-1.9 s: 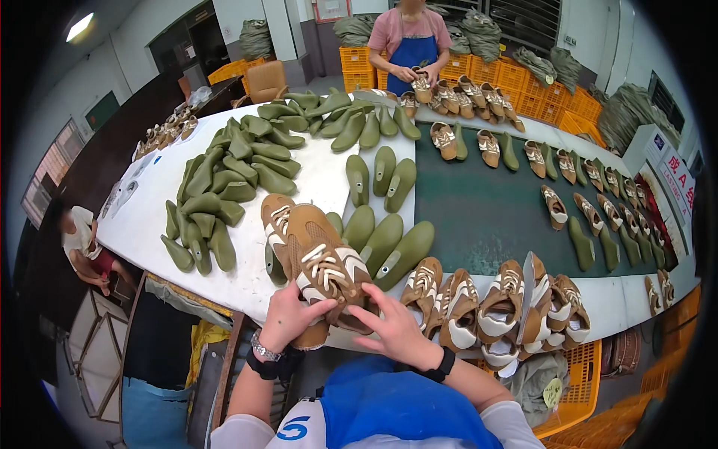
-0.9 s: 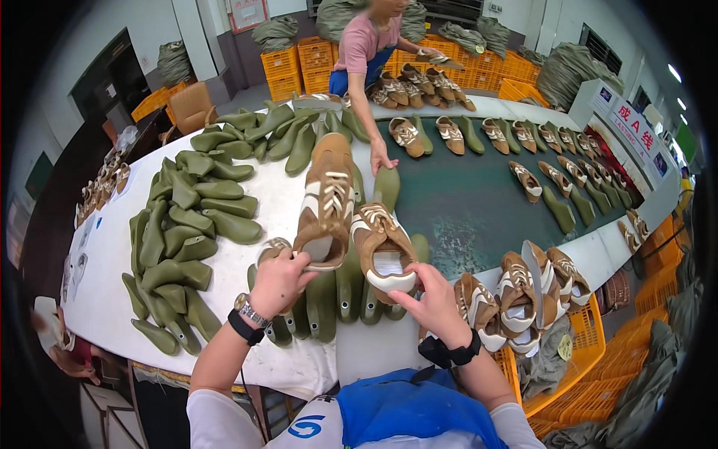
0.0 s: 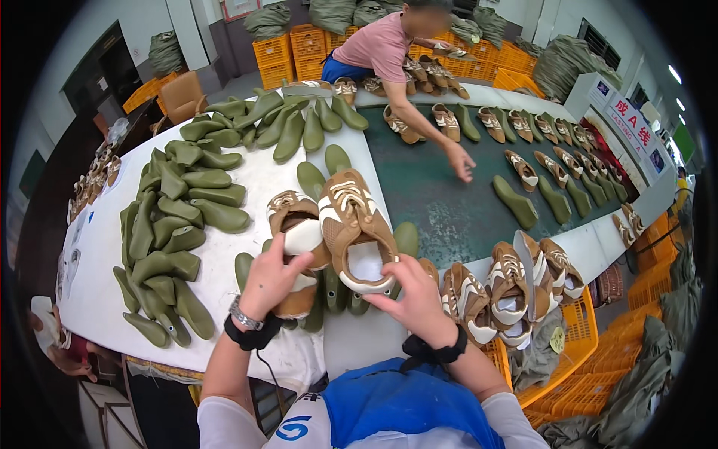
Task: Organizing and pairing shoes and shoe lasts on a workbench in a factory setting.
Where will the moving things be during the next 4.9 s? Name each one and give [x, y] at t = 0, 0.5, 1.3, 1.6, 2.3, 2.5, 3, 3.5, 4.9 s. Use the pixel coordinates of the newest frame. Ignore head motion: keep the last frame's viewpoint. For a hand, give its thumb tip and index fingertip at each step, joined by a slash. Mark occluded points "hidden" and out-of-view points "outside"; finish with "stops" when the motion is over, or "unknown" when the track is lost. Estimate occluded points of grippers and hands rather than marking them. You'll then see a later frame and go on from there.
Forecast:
brown sneaker with white stripes: [296, 222] [249, 184] [228, 206] [275, 190] [290, 228] [292, 221] [261, 196] [301, 198] [346, 194]
brown sneaker with white stripes: [358, 230] [266, 231] [237, 259] [272, 246] [351, 235] [353, 227] [355, 198] [394, 224] [316, 133]
brown sneaker with white stripes: [294, 294] hidden hidden hidden [306, 290] [298, 277] [274, 241] [290, 285] [281, 281]
green plastic shoe last: [405, 242] [403, 256] [453, 209] [456, 202] [479, 200] stops
left hand: [313, 258]/[291, 249] [255, 248]/[256, 230] [238, 251]/[239, 246] [274, 240]/[270, 225] [334, 249]/[318, 243] [336, 239]/[320, 229] [332, 222]/[311, 214] [309, 240]/[292, 235] [326, 262]/[319, 242]
right hand: [369, 297]/[385, 274] [375, 292]/[383, 271] [465, 222]/[467, 208] [463, 213]/[460, 202] [370, 198]/[362, 189] [368, 202]/[365, 197] [373, 204]/[365, 196] [390, 197]/[385, 189] [362, 176]/[367, 171]

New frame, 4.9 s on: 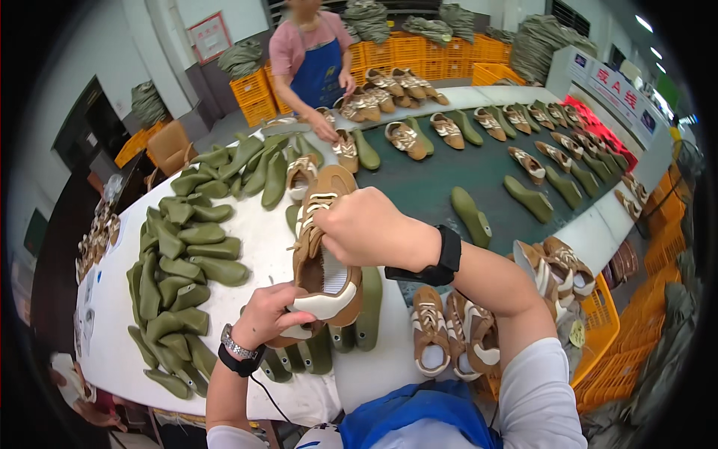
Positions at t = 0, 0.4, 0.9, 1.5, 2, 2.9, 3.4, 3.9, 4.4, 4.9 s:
brown sneaker with white stripes: [326, 247] [387, 215] [487, 193] [494, 174] stops
brown sneaker with white stripes: [286, 328] [350, 252] [389, 254] [402, 237] [391, 320] [367, 270] [317, 194] stops
brown sneaker with white stripes: [503, 286] [503, 286] [503, 286] [503, 286] [503, 286] [503, 286] [503, 286] [503, 286] [495, 291] [478, 270]
left hand: [315, 319]/[306, 300] [404, 263]/[392, 251] [412, 248]/[407, 231] [437, 293]/[438, 284] [398, 337]/[393, 306] [341, 314]/[326, 294] [335, 334]/[322, 314] [354, 328]/[347, 311] [451, 344]/[457, 328] [468, 288]/[473, 266]
right hand: [333, 234]/[338, 227] [415, 266]/[418, 242] [500, 198]/[498, 188] [434, 271]/[432, 231] [432, 315]/[427, 298] [376, 270]/[379, 265] [349, 308]/[356, 301] [408, 276]/[408, 271] [502, 327]/[510, 304] [474, 343]/[499, 327]

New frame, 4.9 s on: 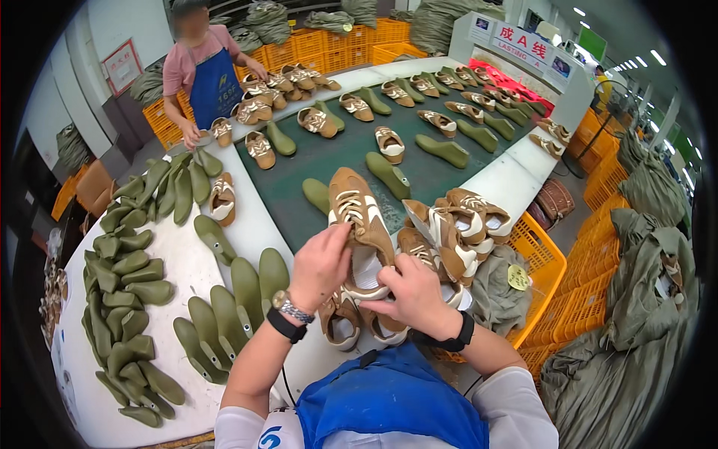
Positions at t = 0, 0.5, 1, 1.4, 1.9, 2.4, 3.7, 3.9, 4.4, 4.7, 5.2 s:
brown sneaker with white stripes: [361, 230] [326, 226] [359, 175] [361, 149] [361, 149] [359, 144] stops
green plastic shoe last: [317, 195] [317, 195] [317, 195] [331, 195] [339, 198] [339, 198] [343, 193] [354, 195] [369, 197] stops
green plastic shoe last: [274, 281] [274, 281] [274, 281] [274, 281] [274, 281] [274, 281] [275, 289] [278, 290] [272, 269] [279, 240] [290, 234]
left hand: [347, 248]/[343, 225] [308, 254]/[295, 237] [332, 330]/[323, 311] [311, 320]/[305, 305] [282, 317]/[265, 298] [281, 326]/[263, 309] [282, 327]/[267, 307] [281, 326]/[265, 306] [298, 300]/[267, 276] [293, 295]/[275, 272] [266, 326]/[249, 306]
right hand: [371, 303]/[391, 282] [360, 285]/[371, 260] [366, 179]/[370, 164] [341, 202]/[338, 192] [356, 175]/[375, 178] [357, 163]/[360, 163] [358, 198]/[357, 198] [367, 208]/[366, 203] [274, 278]/[293, 266] [285, 243]/[299, 232] [305, 256]/[308, 241]

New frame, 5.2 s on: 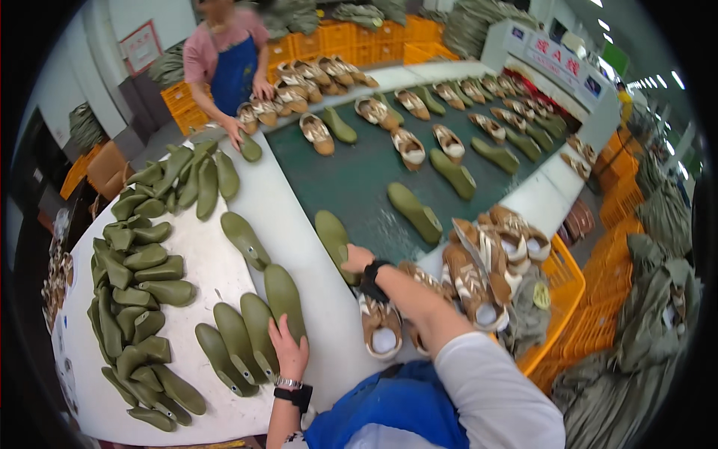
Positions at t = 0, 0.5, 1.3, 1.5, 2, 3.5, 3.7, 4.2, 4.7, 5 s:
brown sneaker with white stripes: [380, 323] [376, 313] [360, 318] [355, 296] [374, 201] [374, 167] stops
brown sneaker with white stripes: [422, 303] [422, 303] [422, 303] [422, 303] [422, 303] [367, 296] [364, 306] [343, 310] [349, 243] [316, 188]
green plastic shoe last: [337, 244] [359, 242] stops
green plastic shoe last: [285, 303] [302, 320] [302, 320] [302, 320] [285, 304] [310, 321] stops
left hand: [304, 339]/[287, 318] [364, 325]/[358, 312] [343, 319]/[342, 307] [341, 306]/[339, 293] [306, 341]/[291, 319] [367, 333]/[344, 297] [359, 332]/[343, 300] [326, 317]/[325, 297] [320, 340]/[306, 316] [322, 352]/[303, 334]
right hand: [344, 265]/[346, 248] [397, 329]/[393, 310] [366, 331]/[362, 310] [363, 359]/[358, 342] [384, 210]/[379, 200] [394, 342]/[392, 323] [395, 317]/[392, 299] [358, 341]/[353, 323] [357, 258]/[351, 249] [335, 214]/[326, 201]

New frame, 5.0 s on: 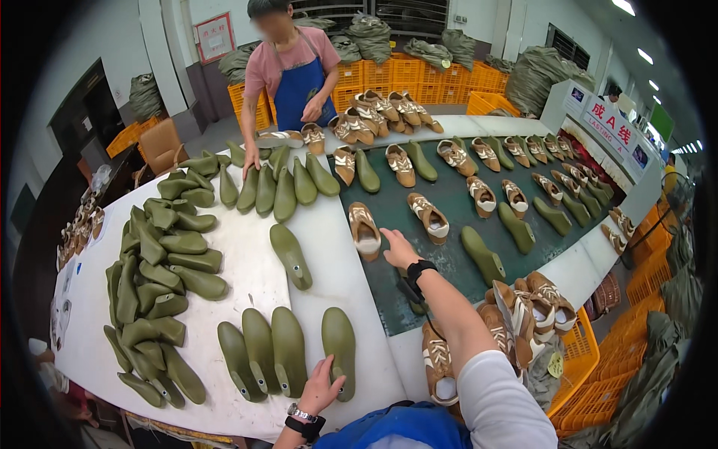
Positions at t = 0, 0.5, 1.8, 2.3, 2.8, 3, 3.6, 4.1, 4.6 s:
green plastic shoe last: [339, 351] [331, 349] [367, 344] [367, 344] [367, 344] [367, 344] hidden hidden hidden
green plastic shoe last: [288, 351] [288, 351] [339, 346] [350, 347] [350, 347] [350, 347] hidden hidden hidden
green plastic shoe last: [260, 350] [255, 349] [307, 344] [319, 342] [319, 342] [319, 342] hidden hidden hidden
green plastic shoe last: [240, 360] [234, 360] [291, 366] [296, 366] [296, 366] [296, 366] hidden hidden hidden
left hand: [343, 379]/[329, 358] [241, 356]/[223, 345] [352, 405]/[352, 389] [407, 417]/[426, 400] [525, 375]/[539, 357] [536, 407]/[548, 391] [501, 406]/[512, 384] [503, 397]/[498, 380] unknown
right hand: [387, 252]/[381, 237] [315, 376]/[312, 350] [427, 399]/[431, 385] [451, 415]/[458, 396] [516, 445]/[515, 440] [512, 447]/[512, 442] outside outside [606, 439]/[609, 435]

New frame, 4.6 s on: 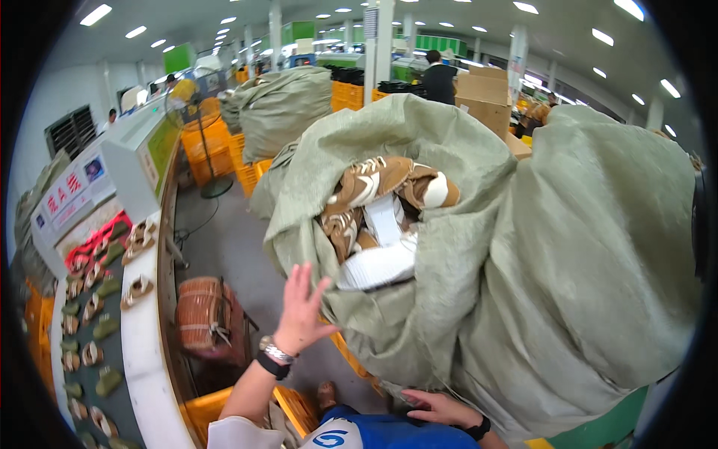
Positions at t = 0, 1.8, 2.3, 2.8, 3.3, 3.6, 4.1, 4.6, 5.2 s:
grey-green woven sack of sneakers: [387, 230] [318, 180] [315, 181] [305, 155] [274, 132] [226, 155] [192, 135] [186, 119] [155, 213]
left hand: [333, 327]/[327, 280] [312, 155]/[316, 148] [331, 150]/[338, 145] [306, 126]/[312, 131] [273, 143]/[281, 149] [251, 143]/[260, 146] [235, 145]/[243, 147] [212, 160]/[214, 165] [250, 227]/[256, 233]
right hand: [409, 411]/[405, 390] [314, 226]/[328, 235] [322, 209]/[337, 206] [276, 171]/[295, 171] [206, 166]/[218, 166] [169, 192]/[173, 201] [163, 199]/[159, 214] [121, 197]/[107, 212] [153, 197]/[145, 223]

